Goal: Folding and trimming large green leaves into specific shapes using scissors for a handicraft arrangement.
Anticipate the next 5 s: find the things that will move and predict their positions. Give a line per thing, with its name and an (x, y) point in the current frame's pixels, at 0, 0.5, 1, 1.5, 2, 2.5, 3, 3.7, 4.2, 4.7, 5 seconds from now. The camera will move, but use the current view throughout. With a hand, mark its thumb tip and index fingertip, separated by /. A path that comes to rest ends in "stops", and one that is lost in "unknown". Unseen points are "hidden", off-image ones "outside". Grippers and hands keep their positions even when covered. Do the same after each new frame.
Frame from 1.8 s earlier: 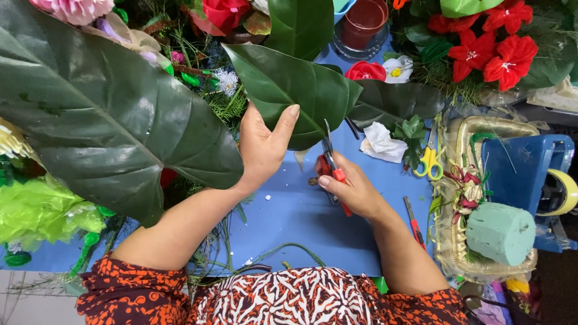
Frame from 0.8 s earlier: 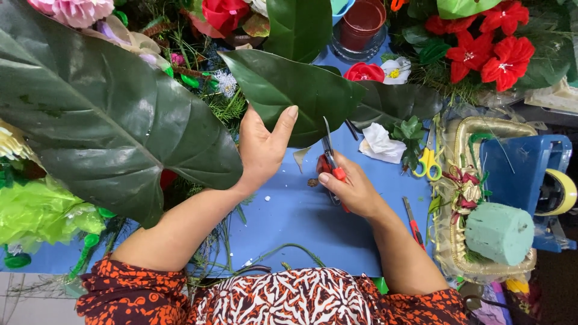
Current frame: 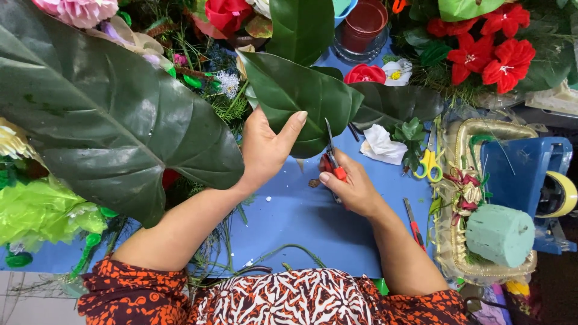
small pointed green leaf with brownish underside: (300, 99) (302, 97) (302, 101) (302, 103) (301, 104) (303, 111) (302, 111) (308, 116) stops
left hand: (301, 112)/(298, 102) (302, 110)/(299, 100) (309, 114)/(304, 104) (310, 118)/(307, 106) (309, 119)/(309, 108) (313, 127)/(315, 117) (311, 126)/(315, 116) (318, 132)/(321, 122) (317, 130)/(320, 120) (312, 135)/(315, 126) (312, 133)/(315, 124)
right hand: (318, 174)/(324, 171) (320, 175)/(327, 175) (316, 174)/(317, 175) (314, 171)/(312, 176) (314, 169)/(307, 177) (314, 168)/(308, 174) (315, 166)/(307, 174) (319, 166)/(313, 172) (327, 165)/(321, 172) (330, 165)/(325, 171) (330, 161)/(327, 171)

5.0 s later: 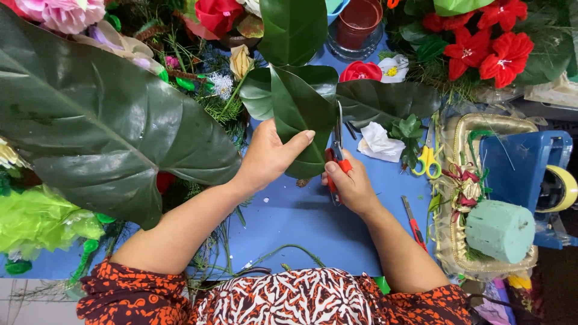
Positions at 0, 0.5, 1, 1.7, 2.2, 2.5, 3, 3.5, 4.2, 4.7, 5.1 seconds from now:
small pointed green leaf with brownish underside: (303, 116) (301, 114) (326, 118) (327, 149) (288, 73) (292, 78) (300, 83) (305, 86) stops
red-handled shears: (338, 160) (357, 152) (355, 152) (346, 147) (329, 161) (324, 168) stops
left hand: (309, 133)/(312, 124) (310, 127)/(313, 119) (293, 117)/(326, 128) (326, 167)/(328, 142) (291, 105)/(287, 96) (303, 113)/(298, 102) (301, 116)/(297, 107) (311, 122)/(307, 115) (312, 124)/(308, 120) (312, 123)/(308, 115) (303, 119)/(301, 117)
right hand: (327, 161)/(325, 170) (339, 161)/(329, 156) (321, 158)/(319, 160) (335, 167)/(326, 174) (316, 181)/(307, 176) (311, 189)/(305, 180) (312, 186)/(308, 180) (308, 185)/(309, 178) (310, 181)/(311, 177) (312, 176)/(314, 182) (313, 173)/(317, 178)

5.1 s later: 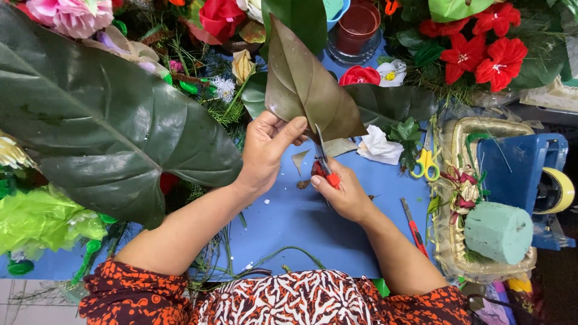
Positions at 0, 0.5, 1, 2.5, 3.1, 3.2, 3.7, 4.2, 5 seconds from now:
small pointed green leaf with brownish underside: (307, 88) (300, 86) (301, 88) (303, 95) (304, 97) (304, 97) (304, 97) (305, 98) (308, 101)
left hand: (304, 121)/(302, 119) (305, 118)/(300, 116) (303, 118)/(299, 115) (312, 124)/(308, 118) (313, 125)/(310, 120) (313, 124)/(310, 120) (313, 125)/(311, 122) (315, 125)/(314, 114) (319, 131)/(318, 119)
right hand: (314, 175)/(318, 180) (312, 175)/(313, 182) (310, 175)/(310, 183) (308, 174)/(300, 179) (309, 172)/(296, 177) (308, 173)/(296, 177) (308, 173)/(295, 178) (308, 172)/(296, 181) (314, 168)/(302, 179)

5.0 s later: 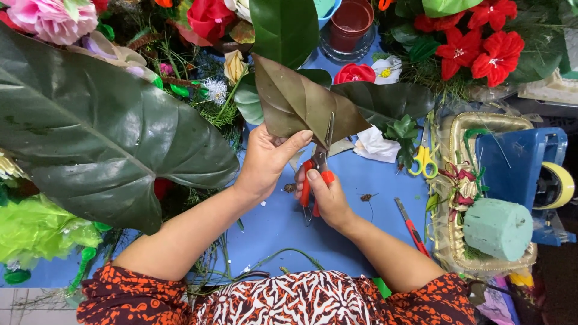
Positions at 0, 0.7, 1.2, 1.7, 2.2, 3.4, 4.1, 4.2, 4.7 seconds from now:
small pointed green leaf with brownish underside: (301, 102) (295, 100) (303, 106) (304, 108) (303, 105) (291, 91) (297, 99) (300, 100) (325, 124)
red-handled shears: (319, 164) (322, 165) (331, 160) (333, 159) (334, 159) (346, 152) (326, 156) (328, 157) (344, 157)
crumpled white tissue: (376, 145) (376, 145) (376, 145) (376, 145) (376, 145) (376, 145) (386, 139) (391, 138) (403, 135)
left hand: (313, 133)/(311, 120) (310, 128)/(306, 115) (313, 142)/(308, 128) (315, 144)/(309, 129) (314, 143)/(308, 126) (301, 123)/(296, 113) (302, 121)/(302, 119) (305, 123)/(306, 119) (309, 135)/(321, 121)
right hand: (310, 169)/(298, 180) (309, 172)/(303, 178) (320, 166)/(308, 173) (322, 164)/(308, 173) (323, 164)/(309, 171) (332, 155)/(327, 167) (319, 176)/(342, 143) (322, 176)/(345, 140) (327, 171)/(359, 130)

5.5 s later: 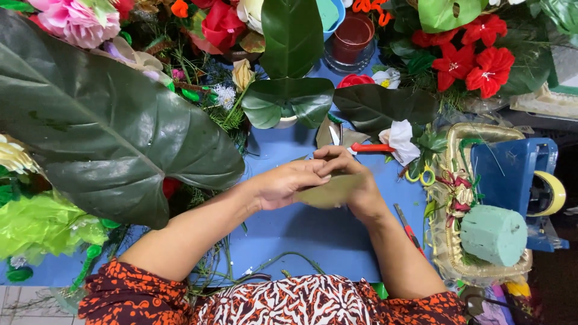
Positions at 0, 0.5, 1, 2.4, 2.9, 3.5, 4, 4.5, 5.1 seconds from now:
small pointed green leaf with brownish underside: (331, 191) (361, 146) (354, 144) (376, 49) (360, 47) (352, 56) (350, 54) (345, 56) (348, 52)
left hand: (329, 178)/(333, 180) (324, 156)/(329, 167) (322, 163)/(323, 165) (308, 142)/(323, 125) (303, 145)/(316, 118) (298, 148)/(304, 112) (305, 128)/(290, 85) (276, 84)/(250, 52) (270, 67)/(267, 52)
right hand: (324, 190)/(323, 176) (354, 154)/(358, 143) (329, 162)/(332, 153) (354, 61)/(362, 60) (337, 65)/(347, 56) (318, 78)/(326, 64) (326, 78)/(328, 69) (320, 84)/(319, 70) (321, 76)/(342, 75)

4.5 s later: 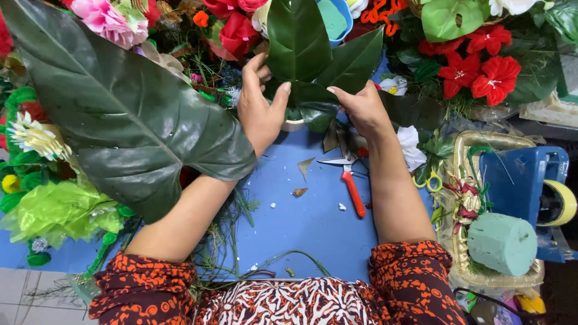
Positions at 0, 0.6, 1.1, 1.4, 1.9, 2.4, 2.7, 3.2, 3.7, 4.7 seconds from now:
small pointed green leaf with brownish underside: (352, 62) (356, 59) (358, 57) (345, 61) (339, 65) (339, 67) (336, 69) (334, 68) (343, 65) (333, 75)
left hand: (286, 87)/(263, 57) (282, 71)/(279, 58) (279, 73)/(277, 55) (278, 73)/(278, 57) (279, 73)/(278, 60) (279, 73)/(277, 60) (279, 74)/(278, 61) (278, 74)/(279, 63) (278, 74)/(279, 60) (279, 75)/(280, 69)
right hand: (328, 88)/(328, 75) (330, 81)/(350, 80) (327, 78)/(344, 85) (315, 86)/(319, 77) (309, 88)/(313, 77) (310, 89)/(314, 78) (306, 91)/(311, 79) (308, 90)/(313, 77) (312, 83)/(314, 81) (305, 92)/(313, 72)

